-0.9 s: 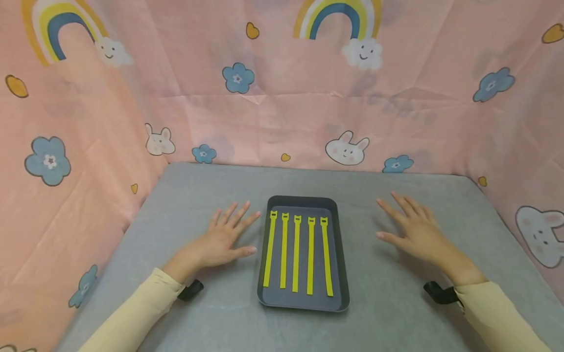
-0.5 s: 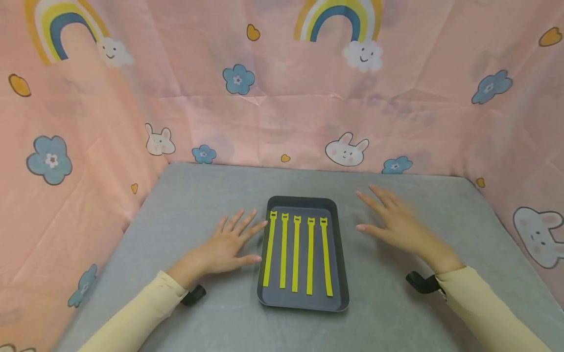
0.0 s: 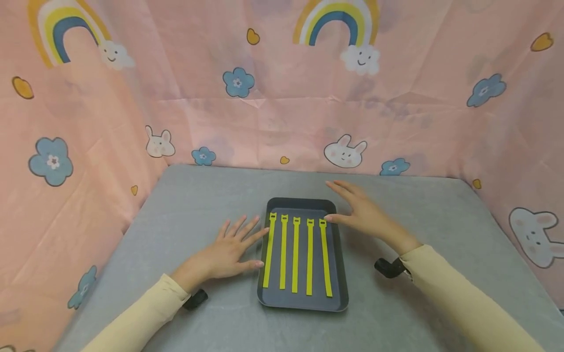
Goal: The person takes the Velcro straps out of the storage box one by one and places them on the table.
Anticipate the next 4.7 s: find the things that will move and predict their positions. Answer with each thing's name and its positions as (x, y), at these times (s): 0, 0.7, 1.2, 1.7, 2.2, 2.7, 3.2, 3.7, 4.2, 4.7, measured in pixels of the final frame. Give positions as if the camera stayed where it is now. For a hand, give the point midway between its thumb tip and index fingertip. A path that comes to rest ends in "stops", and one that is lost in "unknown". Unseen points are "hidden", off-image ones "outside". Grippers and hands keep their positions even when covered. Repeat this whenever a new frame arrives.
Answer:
right hand: (333, 200) (300, 198) (289, 203) (284, 209) (279, 215) (279, 217) (279, 219) (279, 219) (279, 216) (279, 211)

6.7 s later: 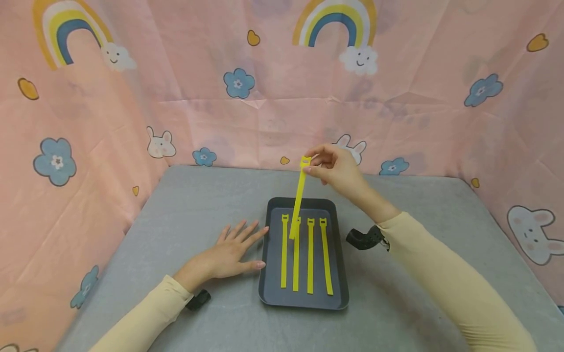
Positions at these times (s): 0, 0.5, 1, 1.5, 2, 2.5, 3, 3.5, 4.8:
yellow Velcro strap: (299, 198) (323, 198) (351, 201) (376, 214) (378, 237) (374, 253) (370, 255) (364, 259) (363, 259)
right hand: (313, 164) (338, 164) (367, 167) (389, 179) (386, 200) (378, 213) (375, 218) (368, 222) (364, 223)

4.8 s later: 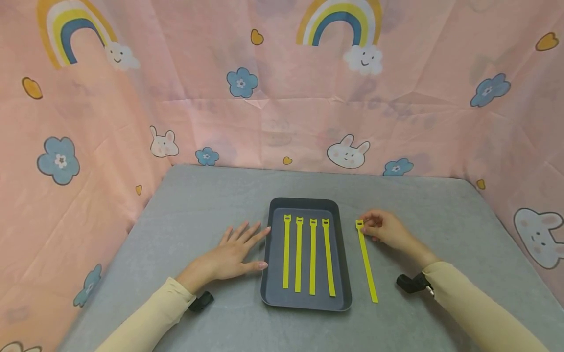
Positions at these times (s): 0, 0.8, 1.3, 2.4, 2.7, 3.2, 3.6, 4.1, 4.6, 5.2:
right hand: (367, 225) (368, 225) (368, 224) (369, 213) (362, 202) (342, 192) (324, 191) (303, 193) (295, 210) (293, 217)

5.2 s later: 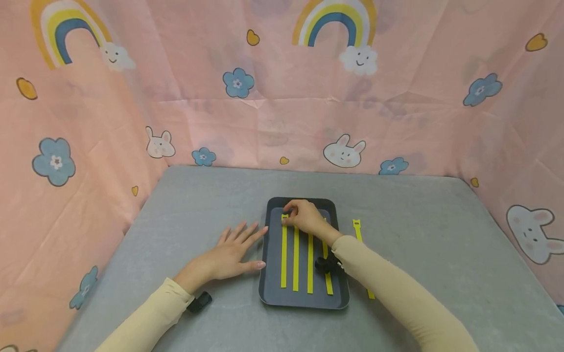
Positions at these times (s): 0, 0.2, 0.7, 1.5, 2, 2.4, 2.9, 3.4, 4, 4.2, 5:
yellow Velcro strap: (284, 251) (284, 251) (284, 251) (284, 251) (284, 251) (282, 251) (281, 249) (282, 245) (284, 240) (283, 238) (284, 218)
right hand: (291, 216) (290, 217) (290, 218) (291, 218) (290, 218) (290, 218) (288, 216) (289, 210) (288, 204) (288, 200) (293, 186)

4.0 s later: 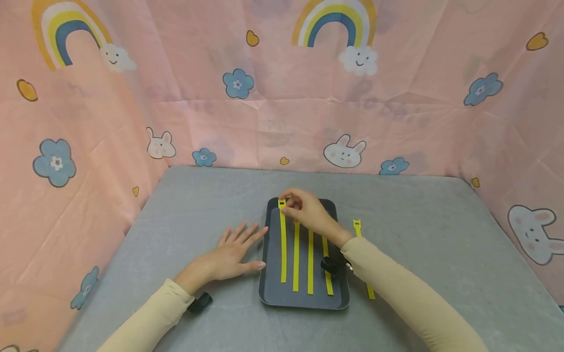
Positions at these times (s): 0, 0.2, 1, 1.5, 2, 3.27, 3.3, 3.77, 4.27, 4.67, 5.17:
yellow Velcro strap: (284, 241) (283, 238) (284, 218) (292, 209) (312, 202) (380, 224) (381, 225) (394, 242) (393, 258) (389, 259) (381, 260)
right hand: (288, 204) (288, 201) (293, 186) (303, 175) (326, 167) (393, 188) (394, 189) (401, 204) (397, 217) (393, 219) (382, 220)

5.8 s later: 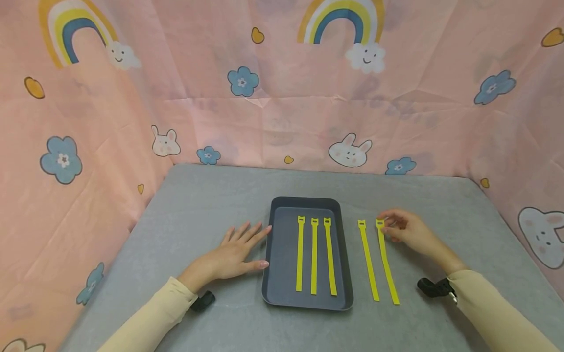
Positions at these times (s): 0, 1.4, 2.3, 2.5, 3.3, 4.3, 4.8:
right hand: (385, 223) (385, 227) (384, 219) (377, 213) (323, 205) (307, 220) (307, 221)

